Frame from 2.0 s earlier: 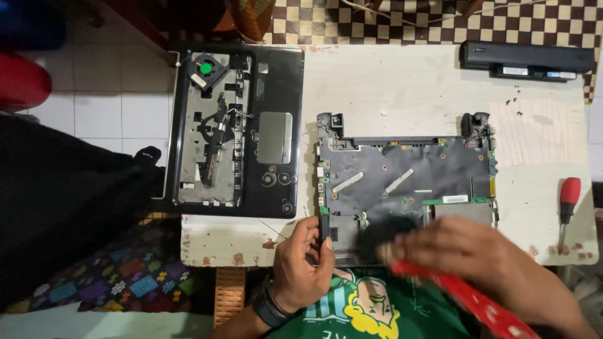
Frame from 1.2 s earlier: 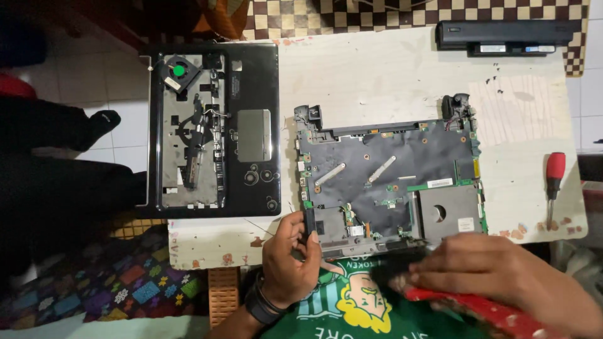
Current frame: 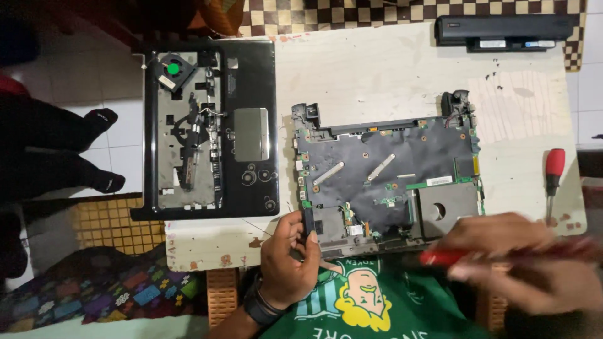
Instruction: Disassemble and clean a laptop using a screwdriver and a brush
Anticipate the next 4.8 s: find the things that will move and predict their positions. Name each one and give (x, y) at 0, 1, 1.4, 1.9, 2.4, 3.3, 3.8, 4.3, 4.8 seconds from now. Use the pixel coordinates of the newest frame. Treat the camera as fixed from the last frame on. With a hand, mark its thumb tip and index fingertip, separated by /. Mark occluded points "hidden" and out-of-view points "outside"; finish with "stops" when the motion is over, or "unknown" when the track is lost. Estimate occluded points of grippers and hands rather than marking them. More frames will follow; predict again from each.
red-handled paintbrush with black bristles: (471, 256) (519, 206) (498, 205) (439, 209) (404, 268) (376, 252) (369, 251) (371, 250) (377, 246)
left hand: (313, 233)/(308, 217) (307, 228)/(296, 235) (315, 219)/(306, 202) (331, 208)/(333, 219) (337, 203)/(341, 208) (338, 199)/(339, 205) (341, 202)/(341, 205) stops
right hand: (455, 268)/(429, 252) (530, 203)/(515, 186) (490, 212)/(474, 200) (427, 225)/(416, 216) (389, 284)/(378, 286) (369, 274)/(353, 265) (361, 273)/(348, 265) (363, 267)/(352, 264) (368, 266)/(356, 257)

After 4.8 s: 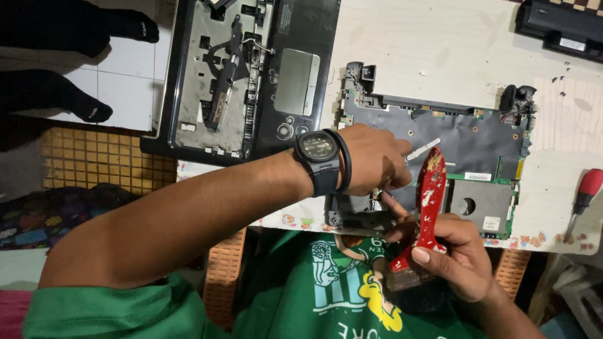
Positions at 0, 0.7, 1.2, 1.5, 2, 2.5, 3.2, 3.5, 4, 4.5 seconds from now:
red-handled paintbrush with black bristles: (425, 234) (419, 235) (508, 163) (494, 237) (495, 219) (490, 289) (525, 258) (513, 242) (526, 220) (559, 205)
left hand: (376, 179)/(382, 187) (392, 184)/(396, 171) (362, 193)/(382, 191) (369, 208)/(384, 195) (379, 236)/(381, 193) (382, 237)/(382, 196) stops
right hand: (416, 252)/(394, 240) (412, 252)/(392, 247) (500, 169)/(494, 148) (463, 227)/(441, 216) (499, 229)/(477, 191) (510, 298)/(452, 265) (502, 255)/(481, 240) (504, 253)/(492, 242) (513, 234)/(525, 246) (511, 197)/(521, 183)

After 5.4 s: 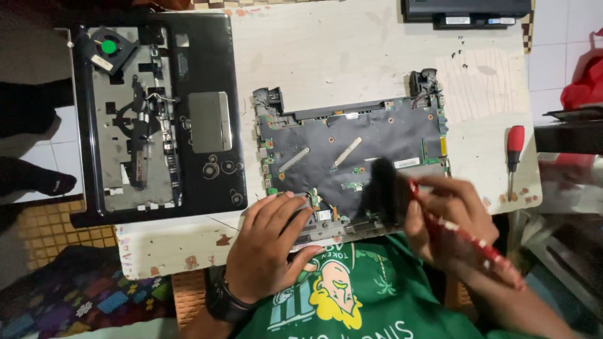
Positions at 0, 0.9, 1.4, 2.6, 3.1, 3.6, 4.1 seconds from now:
red-handled paintbrush with black bristles: (433, 217) (447, 211) (448, 217) (369, 243) (351, 264) (544, 153) (484, 164)
left hand: (323, 249)/(312, 210) (323, 248)/(311, 210) (323, 247)/(310, 210) (278, 251)/(268, 234) (265, 252)/(265, 234) (283, 239)/(270, 228) (286, 236)/(272, 227)
right hand: (414, 202)/(420, 204) (429, 190)/(434, 178) (426, 204)/(421, 189) (355, 244)/(341, 220) (342, 270)/(331, 251) (525, 191)/(517, 152) (488, 163)/(472, 151)

